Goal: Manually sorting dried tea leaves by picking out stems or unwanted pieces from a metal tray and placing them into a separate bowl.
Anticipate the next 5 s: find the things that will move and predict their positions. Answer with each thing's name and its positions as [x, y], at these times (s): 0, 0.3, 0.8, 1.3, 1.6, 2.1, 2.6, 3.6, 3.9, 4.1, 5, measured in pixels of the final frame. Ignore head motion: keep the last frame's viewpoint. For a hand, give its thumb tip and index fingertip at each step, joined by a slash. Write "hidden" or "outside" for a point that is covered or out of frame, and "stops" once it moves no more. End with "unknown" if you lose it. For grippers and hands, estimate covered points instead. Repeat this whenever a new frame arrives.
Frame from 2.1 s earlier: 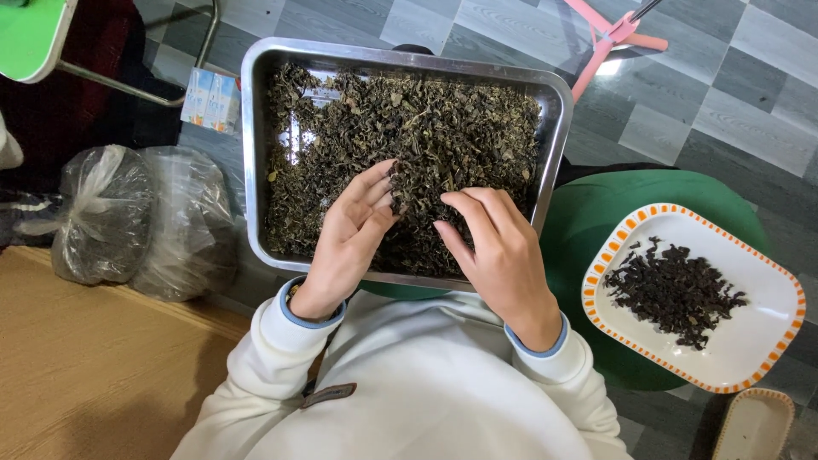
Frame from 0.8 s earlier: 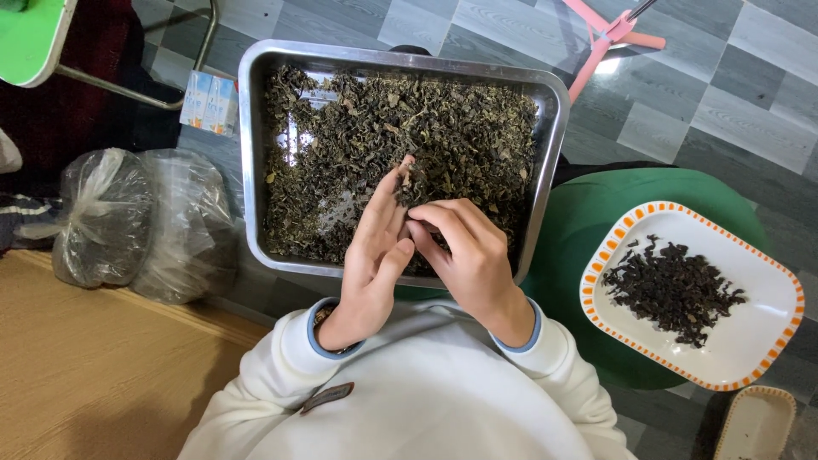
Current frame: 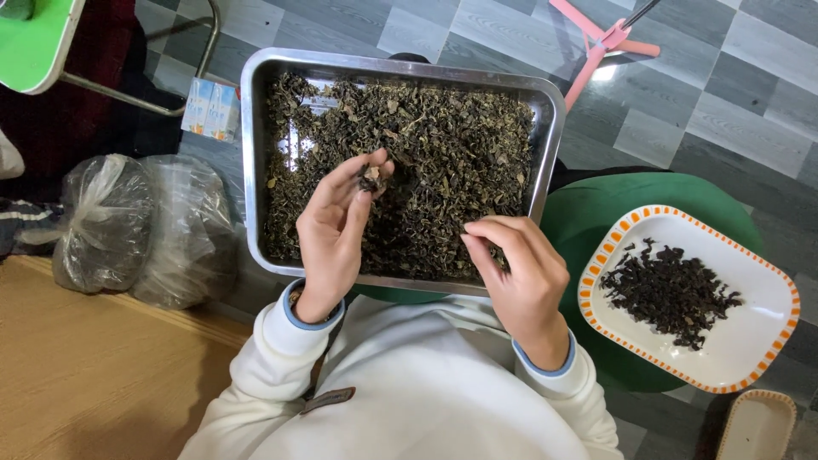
left hand: [367, 191]/[368, 154] [370, 192]/[372, 173] [372, 194]/[373, 182] [398, 191]/[401, 181] [403, 191]/[401, 186] [398, 200]/[402, 186] [411, 195]/[407, 194] [413, 200]/[418, 188] [422, 221]/[416, 201] [420, 216]/[417, 202] [400, 213]/[414, 202]
right hand: [468, 229]/[465, 226] [543, 262]/[550, 263] [726, 316]/[733, 318] [715, 317]/[711, 314] [680, 300]/[676, 301] [619, 288]/[623, 285] [607, 287]/[614, 287] [602, 286]/[607, 286] [599, 286]/[602, 285] [593, 288]/[599, 285] [528, 271]/[527, 267]

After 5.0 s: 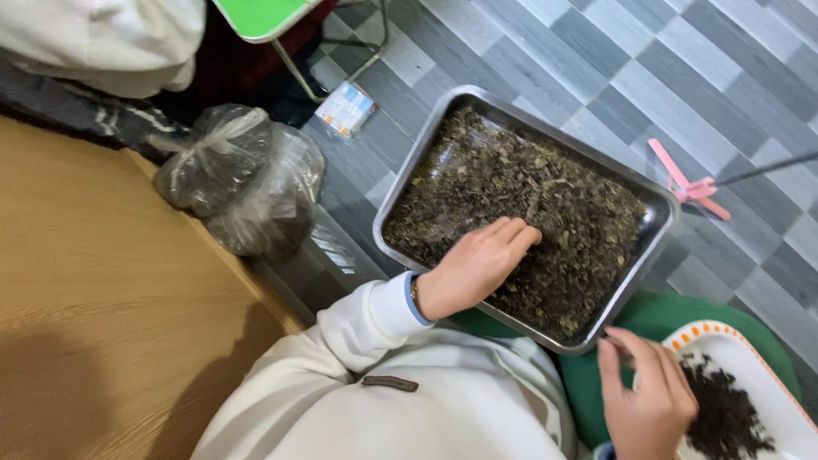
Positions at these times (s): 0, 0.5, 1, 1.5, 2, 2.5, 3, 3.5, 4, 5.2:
left hand: [516, 247]/[535, 242] [521, 244]/[529, 228] [539, 260]/[545, 252] [541, 258]/[550, 253] [547, 274]/[556, 258] [519, 243]/[505, 246] [536, 262]/[527, 255] [530, 243]/[532, 241] [545, 244]/[547, 239] [536, 218]/[538, 207]
right hand: [610, 336]/[610, 332] [574, 302]/[574, 297] [556, 263]/[558, 260] [568, 269]/[565, 269] [565, 277]/[562, 276] [751, 412]/[761, 410] [676, 360]/[689, 356] [567, 258]/[575, 253] [566, 248]/[566, 247] [608, 268]/[604, 268]

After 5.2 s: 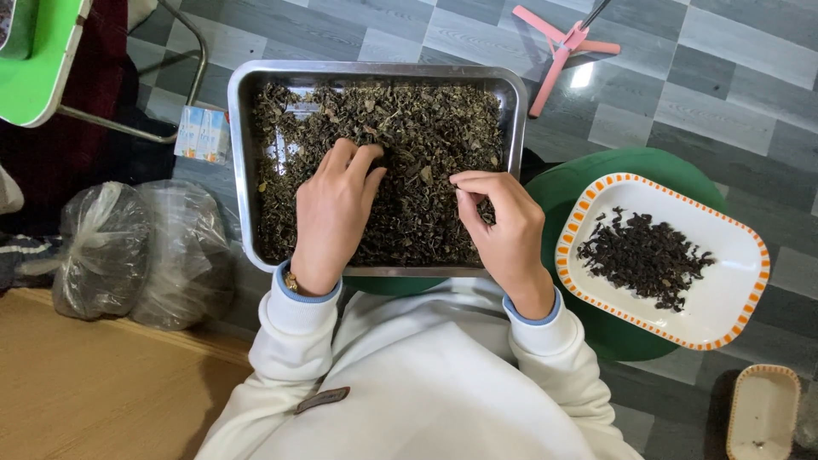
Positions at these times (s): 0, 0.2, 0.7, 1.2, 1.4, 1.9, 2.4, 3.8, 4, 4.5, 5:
small dried tea leaf piece: hidden hidden hidden [455, 195] [455, 196] [445, 201] [441, 207] [436, 205] [437, 204] [441, 214] hidden
left hand: [381, 166]/[377, 154] [379, 184]/[375, 181] [368, 124]/[359, 121] [362, 137]/[362, 119] [358, 137]/[361, 124] [434, 213]/[442, 194] [433, 209]/[442, 201] [430, 202]/[436, 201] [431, 205]/[437, 202] [437, 215]/[448, 204] [429, 228]/[437, 215]
right hand: [461, 184]/[455, 187] [469, 187]/[465, 190] [462, 193]/[459, 197] [465, 198]/[467, 193] [467, 201]/[468, 196] [454, 205]/[452, 202] [447, 206]/[443, 205] [440, 207]/[441, 203] [444, 206]/[444, 204] [446, 211]/[446, 206] [461, 210]/[467, 206]

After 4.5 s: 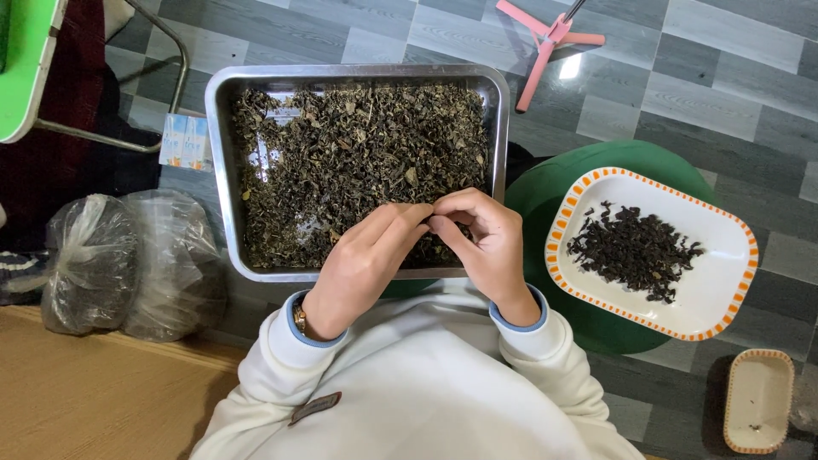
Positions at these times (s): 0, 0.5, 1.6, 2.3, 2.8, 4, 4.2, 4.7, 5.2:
left hand: [424, 221]/[433, 210] [415, 235]/[423, 222] [478, 250]/[480, 243] [362, 181]/[349, 167] [362, 167]/[357, 162] [394, 209]/[396, 196] [394, 211]/[401, 201] [401, 225]/[408, 215] [408, 238]/[383, 221]
right hand: [433, 216]/[433, 211] [449, 213]/[454, 209] [490, 208]/[453, 224] [710, 263]/[695, 304] [666, 241]/[656, 243] [393, 205]/[404, 202] [400, 205]/[408, 208] [414, 215]/[421, 223] [492, 232]/[496, 224]

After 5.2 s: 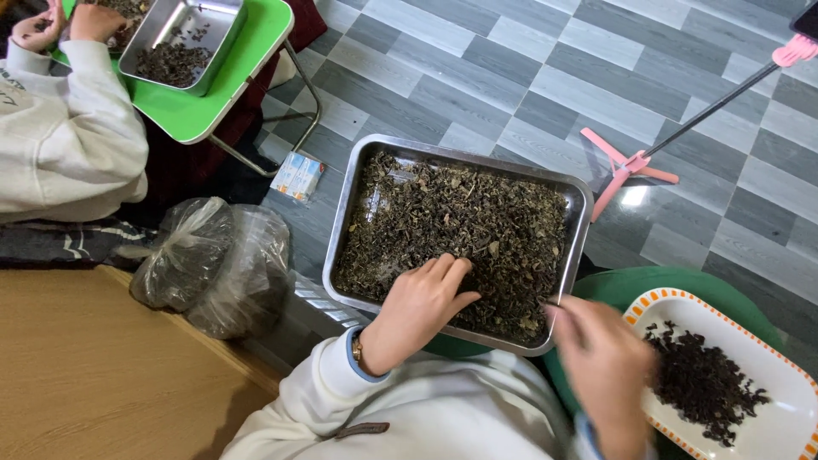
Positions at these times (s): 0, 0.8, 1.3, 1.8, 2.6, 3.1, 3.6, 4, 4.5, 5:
left hand: [478, 294]/[462, 272] [466, 285]/[466, 261] [464, 281]/[465, 263] [427, 281]/[460, 266] [420, 287]/[458, 261] [447, 272]/[458, 262] [452, 271]/[453, 268] [452, 270]/[452, 265] [459, 270]/[454, 264] [455, 282]/[463, 261]
right hand: [558, 309]/[563, 303] [703, 352]/[710, 360] [699, 351]/[705, 372] [615, 337]/[632, 332] [486, 288]/[502, 257] [488, 277]/[492, 263] [490, 275]/[493, 269] [497, 276]/[497, 271] [474, 284]/[495, 263] [480, 284]/[483, 260]

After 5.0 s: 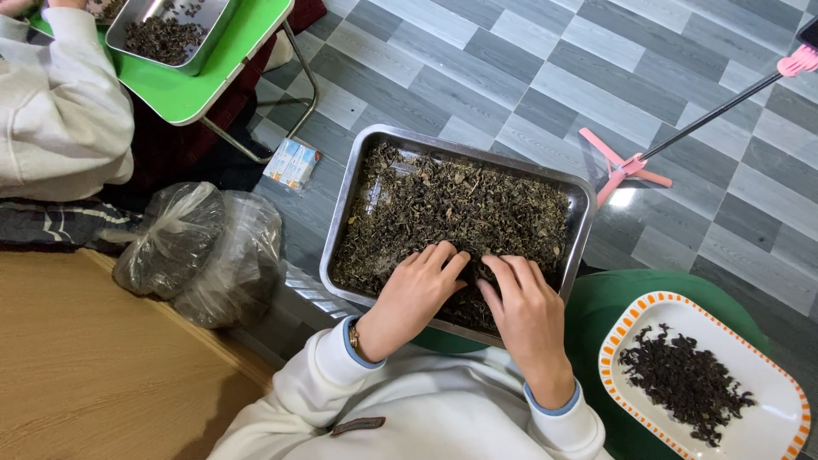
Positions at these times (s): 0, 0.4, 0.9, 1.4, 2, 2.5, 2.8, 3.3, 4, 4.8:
left hand: [455, 280]/[465, 259] [460, 276]/[467, 263] [466, 271]/[465, 266] [466, 270]/[466, 264] [463, 267]/[461, 263] [467, 264]/[462, 260] [468, 264]/[465, 260] [471, 254]/[467, 245] [459, 259]/[471, 253] [468, 263]/[460, 263]
right hand: [481, 283]/[484, 259] [483, 277]/[482, 266] [482, 276]/[482, 268] [484, 275]/[483, 267] [491, 271]/[492, 264] [502, 263]/[502, 262] [497, 268]/[503, 267] [490, 279]/[507, 274] [488, 287]/[499, 285] [481, 290]/[491, 286]

